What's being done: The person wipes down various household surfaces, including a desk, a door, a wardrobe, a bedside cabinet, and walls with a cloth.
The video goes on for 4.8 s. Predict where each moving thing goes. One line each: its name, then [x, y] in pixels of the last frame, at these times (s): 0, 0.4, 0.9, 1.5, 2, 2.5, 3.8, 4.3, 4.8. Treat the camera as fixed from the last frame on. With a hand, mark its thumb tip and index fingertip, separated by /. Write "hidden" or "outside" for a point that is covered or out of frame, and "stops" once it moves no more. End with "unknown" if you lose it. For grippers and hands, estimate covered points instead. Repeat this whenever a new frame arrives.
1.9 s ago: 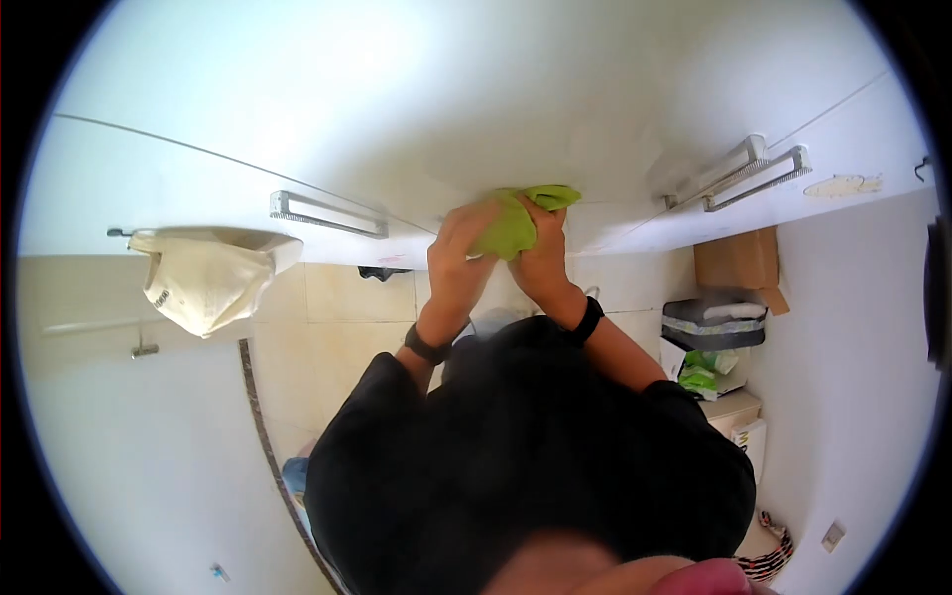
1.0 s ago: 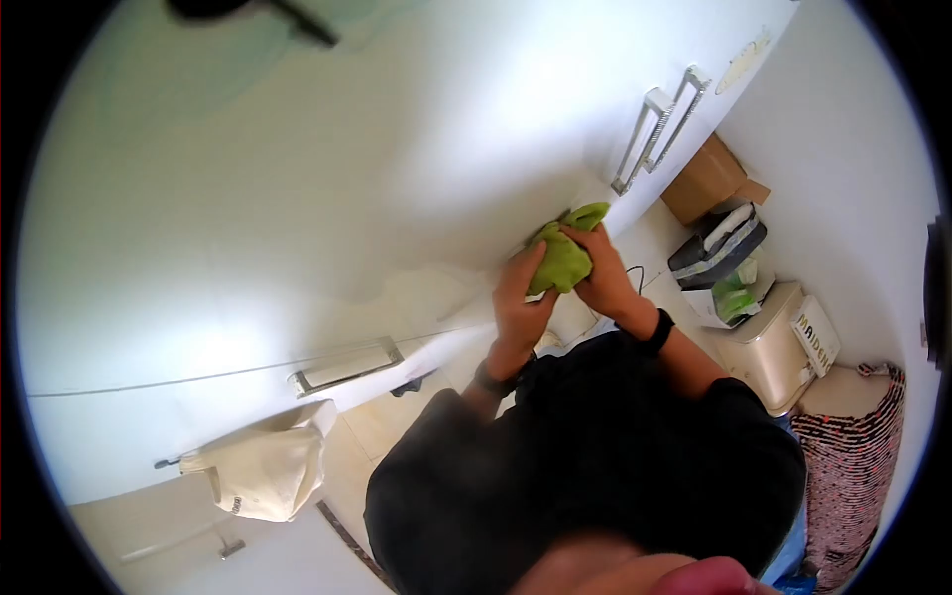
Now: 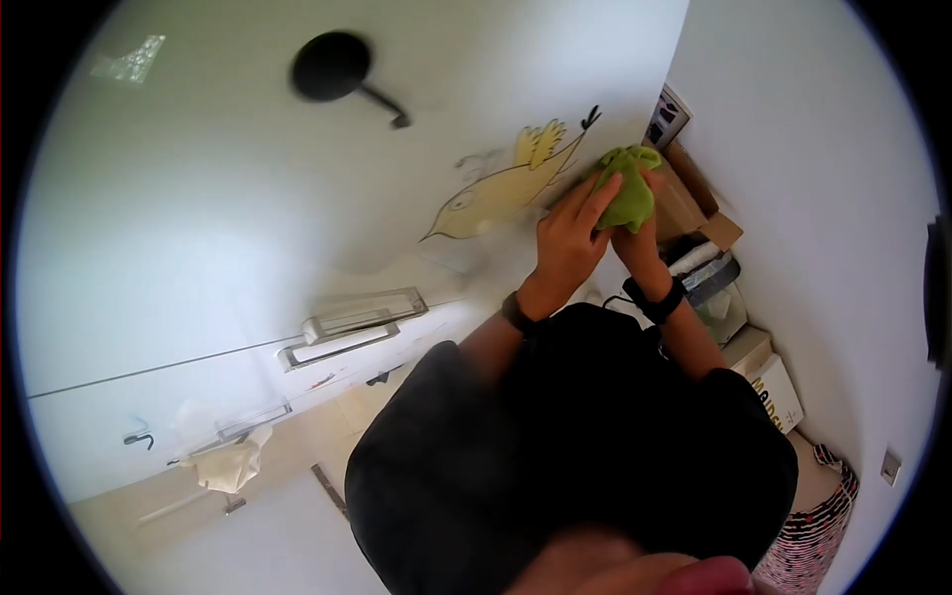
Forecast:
green cleaning cloth: [626, 186] [677, 147] [657, 167] [640, 172] [593, 318] [662, 437] [733, 409] [743, 433] [728, 422]
left hand: [607, 219]/[617, 177] [657, 179]/[671, 129] [648, 190]/[660, 150] [618, 200]/[623, 164] [591, 337]/[584, 318] [658, 434]/[662, 422] [722, 407]/[730, 402] [733, 430]/[740, 427] [717, 421]/[724, 417]
right hand: [598, 200]/[625, 162] [649, 159]/[675, 123] [637, 181]/[645, 148] [630, 184]/[652, 149] [593, 324]/[596, 315] [661, 449]/[675, 431] [723, 418]/[739, 408] [731, 441]/[745, 434] [721, 430]/[731, 423]

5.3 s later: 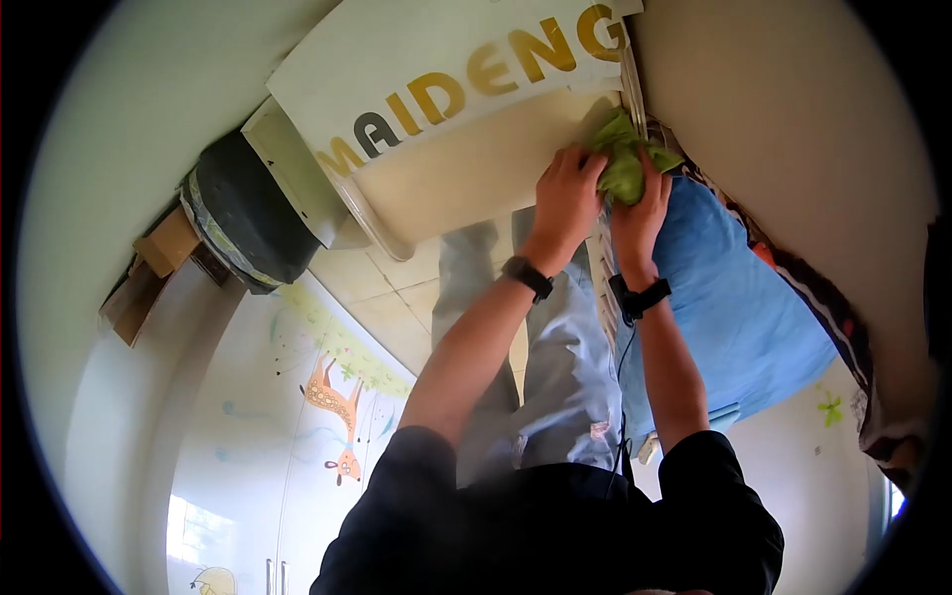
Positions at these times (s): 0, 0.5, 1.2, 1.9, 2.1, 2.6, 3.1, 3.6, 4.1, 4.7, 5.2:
green cleaning cloth: [625, 158] [641, 148] [608, 155] [353, 214] [319, 175] [354, 210] [372, 329] hidden hidden hidden hidden
left hand: [594, 182]/[603, 159] [621, 156]/[628, 145] [582, 178]/[585, 172] [349, 248]/[334, 232] [316, 206]/[300, 187] [341, 238]/[344, 229] [371, 350]/[358, 326] unknown
right hand: [626, 190]/[640, 147] [632, 184]/[650, 147] [596, 196]/[610, 165] [370, 238]/[357, 209] [336, 195]/[316, 167] [370, 243]/[349, 216] [394, 349]/[361, 310] unknown

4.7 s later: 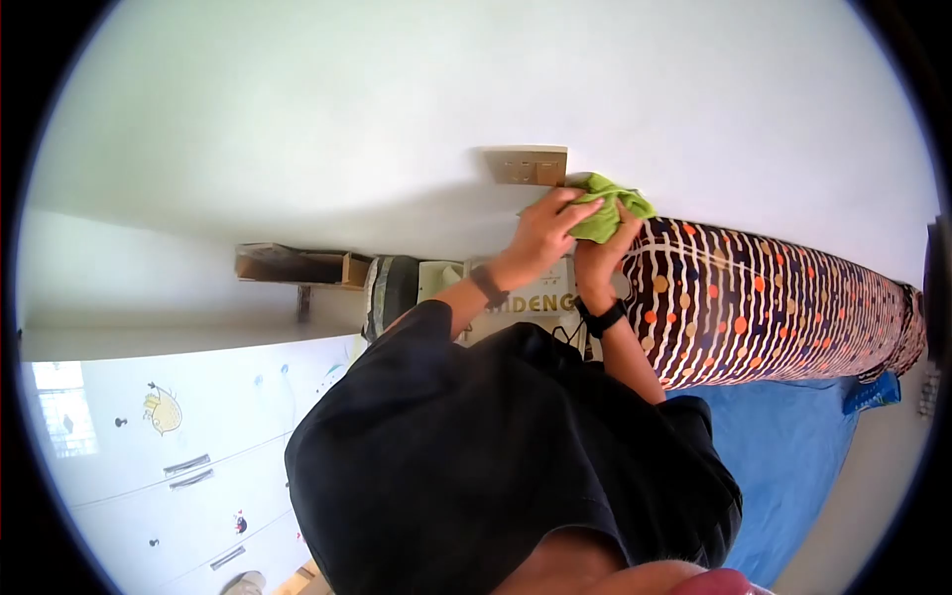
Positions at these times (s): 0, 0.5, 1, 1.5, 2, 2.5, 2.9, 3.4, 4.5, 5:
green cleaning cloth: [604, 208] [621, 214] [480, 208] [443, 246] [350, 382] [258, 424] [218, 436] [159, 401] [153, 393] [182, 393]
left hand: [569, 223]/[598, 200] [602, 229]/[624, 208] [461, 226]/[464, 203] [436, 266]/[428, 245] [358, 407]/[336, 377] [277, 441]/[256, 430] [230, 449]/[217, 443] [167, 413]/[160, 410] [163, 406]/[153, 402] [193, 408]/[185, 402]
right hand: [588, 213]/[614, 199] [599, 218]/[634, 209] [475, 224]/[488, 198] [447, 258]/[443, 229] [364, 385]/[343, 362] [279, 438]/[251, 413] [234, 438]/[210, 429] [169, 397]/[155, 397] [163, 391]/[150, 388] [189, 397]/[177, 390]

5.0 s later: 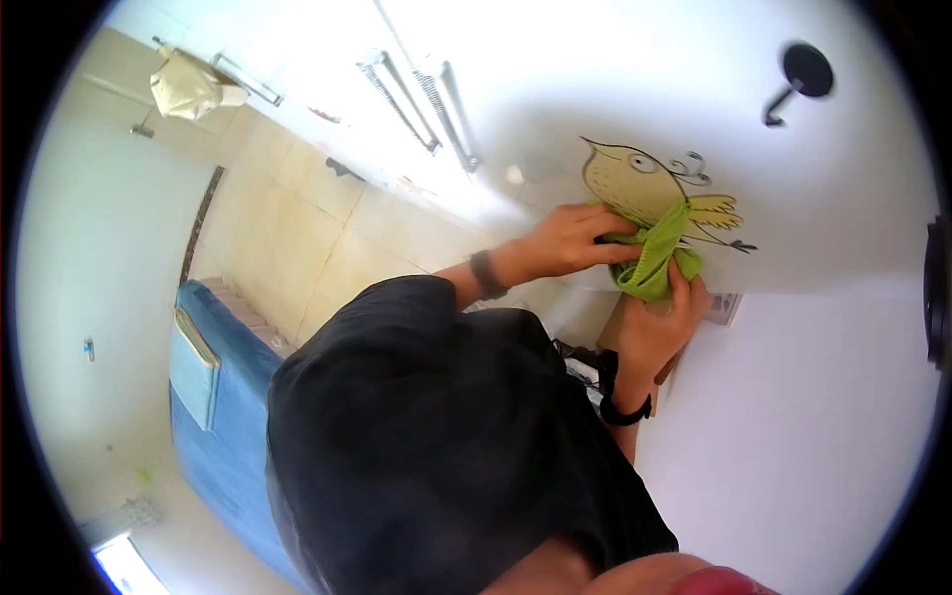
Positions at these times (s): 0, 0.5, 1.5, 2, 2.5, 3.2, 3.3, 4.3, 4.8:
green cleaning cloth: [654, 259] [499, 198] [351, 129] [232, 81] [274, 106] [338, 106] [351, 115] [247, 151] [190, 160]
left hand: [607, 250]/[633, 246] [466, 204]/[480, 194] [335, 132]/[332, 124] [234, 102]/[217, 84] [274, 121]/[268, 107] [325, 112]/[318, 95] [335, 119]/[331, 104] [237, 162]/[238, 151] [193, 168]/[188, 159]
right hand: [635, 279]/[669, 256] [495, 227]/[518, 198] [355, 152]/[360, 124] [238, 101]/[232, 73] [277, 120]/[269, 97] [347, 128]/[346, 99] [361, 139]/[362, 111] [250, 164]/[259, 146] [191, 164]/[190, 155]

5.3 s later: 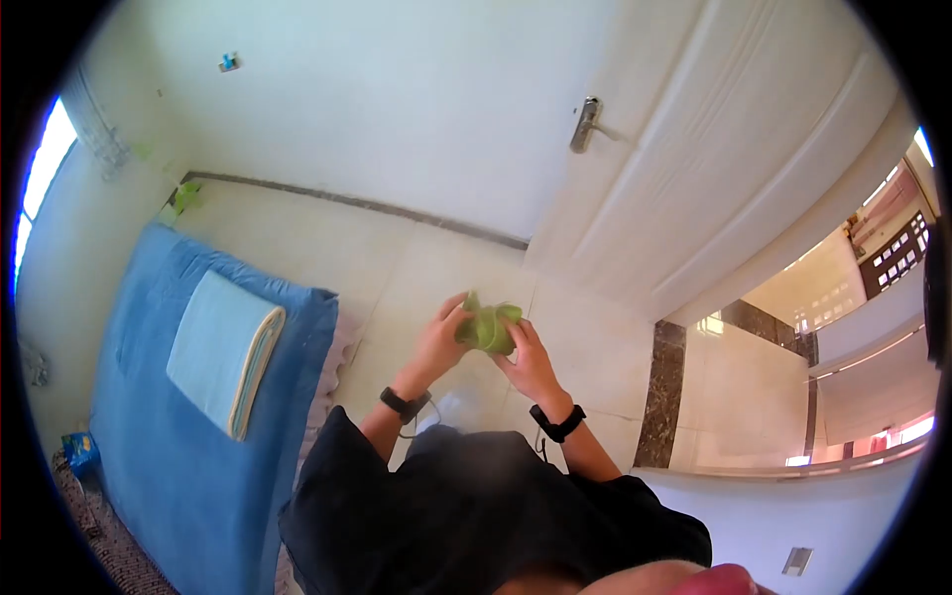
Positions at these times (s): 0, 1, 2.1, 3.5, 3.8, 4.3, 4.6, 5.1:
green cleaning cloth: [488, 326] [731, 154] [769, 169] [662, 141] [696, 165] [680, 168] [721, 192] [789, 187]
left hand: [476, 339]/[475, 314] [722, 156]/[728, 143] [759, 164]/[769, 153] [650, 142]/[654, 130] [686, 163]/[690, 153] [668, 166]/[674, 157] [710, 189]/[716, 180] [778, 185]/[786, 173]
right hand: [494, 354]/[502, 317] [731, 168]/[742, 153] [766, 180]/[775, 175] [669, 153]/[672, 137] [698, 178]/[704, 169] [686, 179]/[689, 168] [725, 204]/[728, 192] [789, 197]/[799, 183]

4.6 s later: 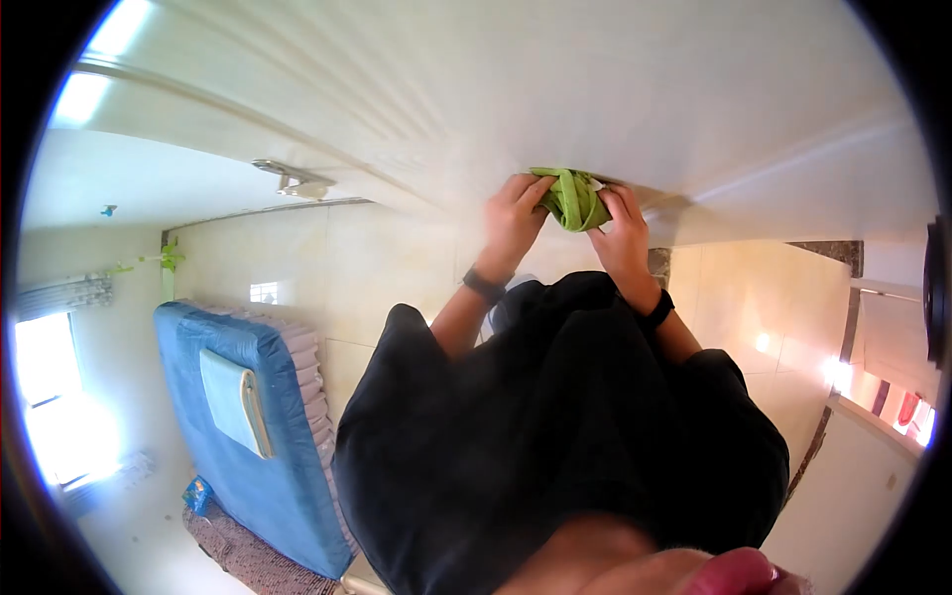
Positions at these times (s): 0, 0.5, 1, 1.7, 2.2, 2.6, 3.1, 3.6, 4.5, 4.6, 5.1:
green cleaning cloth: [573, 199] [791, 206] [732, 230] [825, 249] [818, 243] [844, 237] [801, 244] [868, 249] [839, 239] [818, 242] [856, 243]
left hand: [540, 199]/[551, 177] [750, 198]/[782, 169] [708, 231]/[726, 211] [805, 249]/[834, 230] [806, 254]/[827, 240] [827, 253]/[850, 243] [783, 262]/[791, 247] [861, 252]/[872, 244] [826, 243]/[834, 230] [806, 245]/[812, 233] [848, 249]/[856, 236]
right hand: [592, 219]/[598, 191] [785, 227]/[829, 202] [736, 246]/[751, 226] [808, 251]/[843, 246] [814, 247]/[828, 216] [838, 243]/[853, 214] [803, 257]/[818, 230] [857, 254]/[872, 242] [832, 249]/[849, 229] [812, 252]/[826, 231] [846, 254]/[861, 235]

